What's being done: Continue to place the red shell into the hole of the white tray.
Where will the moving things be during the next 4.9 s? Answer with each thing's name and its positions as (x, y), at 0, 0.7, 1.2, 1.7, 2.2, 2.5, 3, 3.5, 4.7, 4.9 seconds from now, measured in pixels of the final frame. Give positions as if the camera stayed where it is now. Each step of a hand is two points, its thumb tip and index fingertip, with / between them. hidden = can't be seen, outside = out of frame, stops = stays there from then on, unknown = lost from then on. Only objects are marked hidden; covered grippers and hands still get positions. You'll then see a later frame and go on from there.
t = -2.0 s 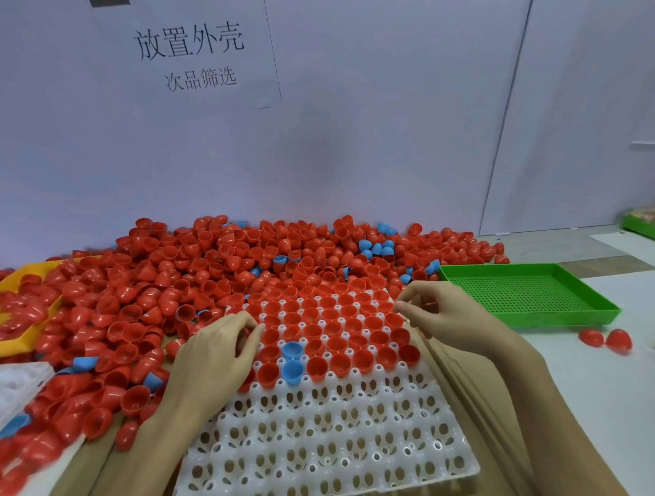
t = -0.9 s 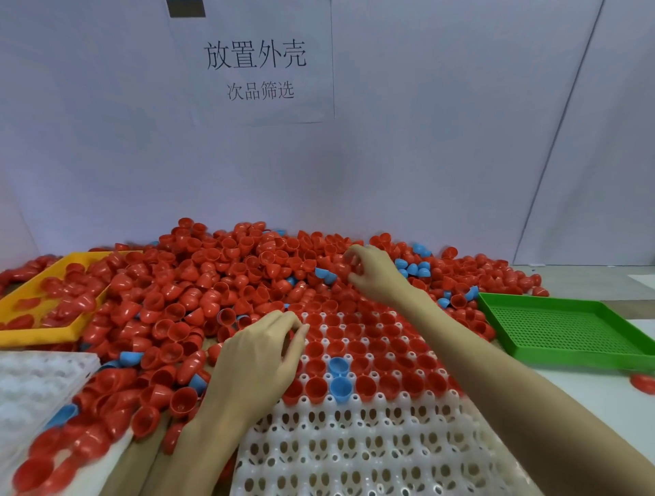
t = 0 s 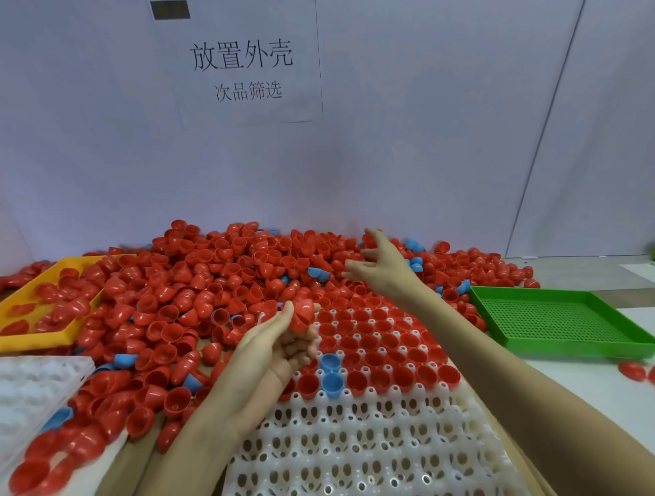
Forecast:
white perforated tray: (356, 404) (356, 404) (356, 404) (356, 404) (356, 404) (356, 404) (356, 404) (356, 404) (372, 380) (366, 383)
red plastic shell: (302, 315) (335, 337) (345, 329) (343, 325) (333, 348) (328, 361) (309, 354) (263, 439) (282, 409) (282, 409)
left hand: (294, 301)/(317, 312) (326, 317)/(342, 328) (322, 314)/(345, 323) (327, 318)/(342, 313) (326, 310)/(325, 344) (333, 316)/(325, 349) (310, 349)/(325, 335) (267, 437)/(272, 435) (267, 359)/(274, 366) (262, 355)/(265, 364)
right hand: (347, 263)/(363, 228) (349, 346)/(341, 317) (364, 330)/(355, 310) (348, 341)/(352, 307) (346, 346)/(332, 333) (333, 357)/(326, 350) (362, 331)/(350, 325) (395, 311)/(382, 310) (451, 296)/(438, 293) (445, 299)/(433, 295)

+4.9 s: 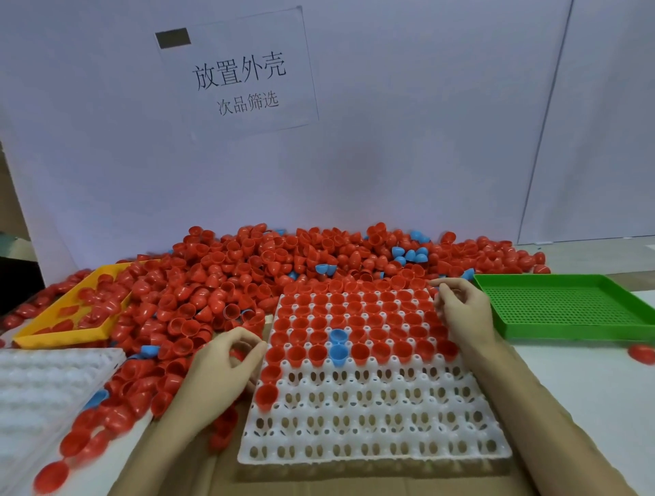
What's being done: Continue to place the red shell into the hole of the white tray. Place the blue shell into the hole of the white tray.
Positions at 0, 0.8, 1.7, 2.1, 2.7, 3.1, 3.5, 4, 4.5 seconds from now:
red plastic shell: hidden (326, 259) (349, 283) (343, 313) (339, 319) (338, 316) (335, 325) (305, 344) (285, 386)
left hand: (263, 344)/(266, 352) (305, 266)/(325, 249) (344, 296)/(344, 278) (330, 314)/(331, 297) (328, 315)/(338, 310) (331, 321)/(334, 317) (324, 317)/(337, 323) (303, 340)/(305, 336) (296, 388)/(292, 381)
right hand: (441, 288)/(429, 284) (438, 277)/(426, 275) (388, 294)/(383, 279) (348, 332)/(344, 312) (351, 314)/(343, 307) (354, 311)/(354, 324) (337, 336)/(356, 332) (336, 338)/(336, 297) (370, 310)/(365, 283)

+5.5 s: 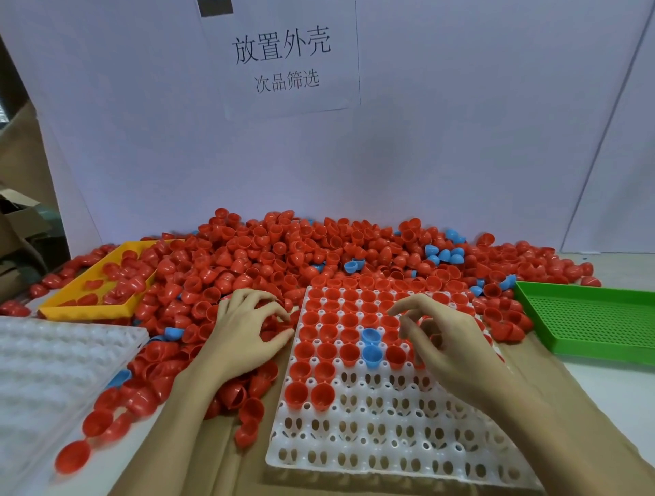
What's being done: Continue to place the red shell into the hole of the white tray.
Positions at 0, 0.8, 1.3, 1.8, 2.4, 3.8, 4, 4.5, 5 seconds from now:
red plastic shell: (272, 325) (370, 330) (374, 332) (350, 341) (368, 335) (364, 319) (352, 323) (351, 351) (351, 388)
left hand: (290, 325)/(289, 318) (354, 338)/(357, 328) (357, 345)/(351, 297) (364, 348)/(360, 311) (383, 358)/(370, 302) (373, 330)/(363, 285) (358, 327)/(362, 299) (350, 358)/(353, 342) (354, 391)/(352, 381)
right hand: (404, 323)/(389, 316) (380, 333)/(371, 314) (405, 313)/(405, 328) (433, 290)/(435, 263) (381, 339)/(371, 326) (366, 346)/(371, 343) (363, 343)/(364, 330) (414, 308)/(402, 305) (425, 307)/(411, 303)

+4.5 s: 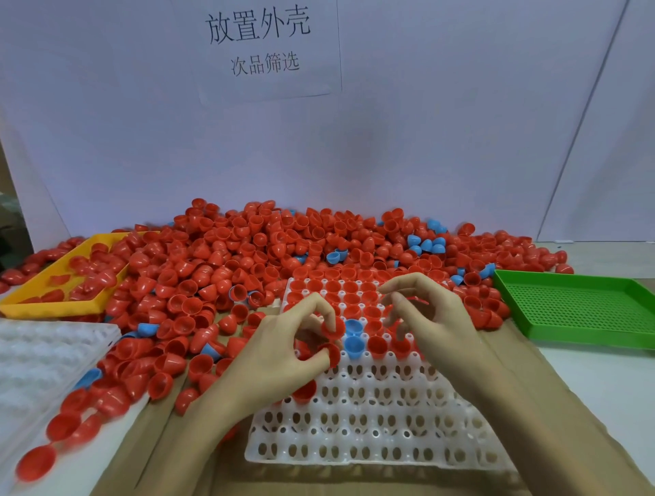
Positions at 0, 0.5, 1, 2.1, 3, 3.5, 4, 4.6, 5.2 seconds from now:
red plastic shell: (332, 343) (332, 380) stops
red plastic shell: hidden hidden hidden (343, 289) (343, 303) (328, 320) (355, 374) (357, 386) (358, 383)
left hand: (331, 350)/(334, 333) (336, 383)/(334, 372) (295, 306)/(292, 320) (295, 295)/(298, 296) (335, 308)/(332, 287) (335, 297)/(352, 314) (280, 292)/(292, 291) (254, 283)/(266, 280) (289, 298)/(293, 294)
right hand: (395, 298)/(383, 295) (406, 296)/(393, 293) (403, 268)/(397, 255) (365, 289)/(352, 260) (360, 319)/(352, 284) (346, 331)/(344, 325) (339, 377)/(361, 375) (342, 383)/(354, 374) (373, 326)/(373, 336)

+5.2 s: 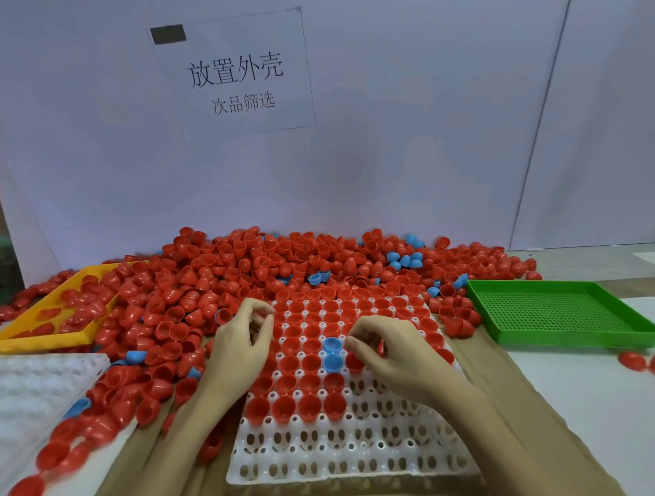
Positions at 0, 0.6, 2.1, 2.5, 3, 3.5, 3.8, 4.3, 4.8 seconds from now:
red plastic shell: hidden hidden (311, 306) (325, 318) (334, 317) (330, 322) (331, 331) (364, 385) (360, 398)
left hand: (271, 318)/(274, 314) (271, 276)/(275, 259) (317, 321)/(298, 283) (308, 306)/(319, 313) (328, 334)/(317, 300) (322, 325)/(323, 296) (320, 322)/(322, 303) (300, 312)/(314, 315) (338, 350)/(341, 326)
right hand: (348, 340)/(350, 350) (350, 333)/(349, 343) (359, 316)/(356, 283) (357, 306)/(349, 313) (358, 306)/(345, 284) (327, 347)/(337, 318) (343, 327)/(329, 313) (364, 384)/(360, 380) (355, 397)/(356, 390)

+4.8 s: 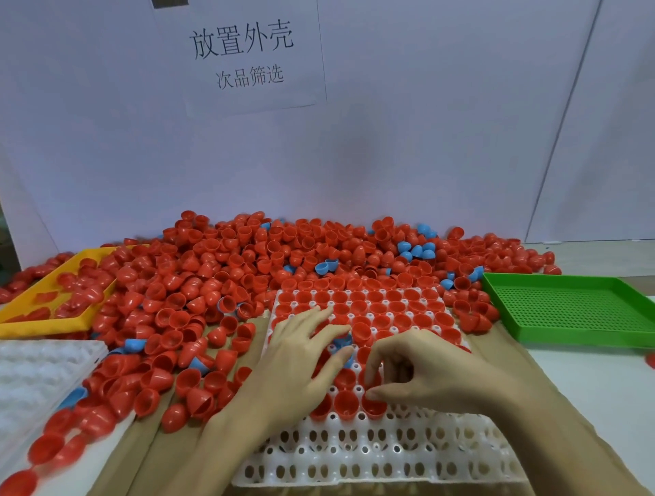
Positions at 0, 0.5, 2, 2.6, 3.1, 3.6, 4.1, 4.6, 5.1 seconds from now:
red plastic shell: (354, 330) (350, 323) (336, 325) (342, 316) (348, 348) (406, 381) (403, 396) (401, 391) (399, 388)
left hand: (351, 344)/(353, 319) (351, 349)/(345, 324) (323, 294)/(339, 347) (338, 312)/(338, 309) (336, 313)/(342, 335) (369, 368)/(370, 372) (390, 415)/(404, 383) (385, 400)/(396, 376) (335, 332)/(351, 343)
right hand: (368, 395)/(369, 387) (375, 323)/(377, 324) (342, 332)/(338, 309) (358, 309)/(350, 315) (357, 351)/(338, 336) (406, 383)/(400, 376) (392, 391)/(391, 378) (396, 383)/(394, 370) (450, 311)/(447, 292)

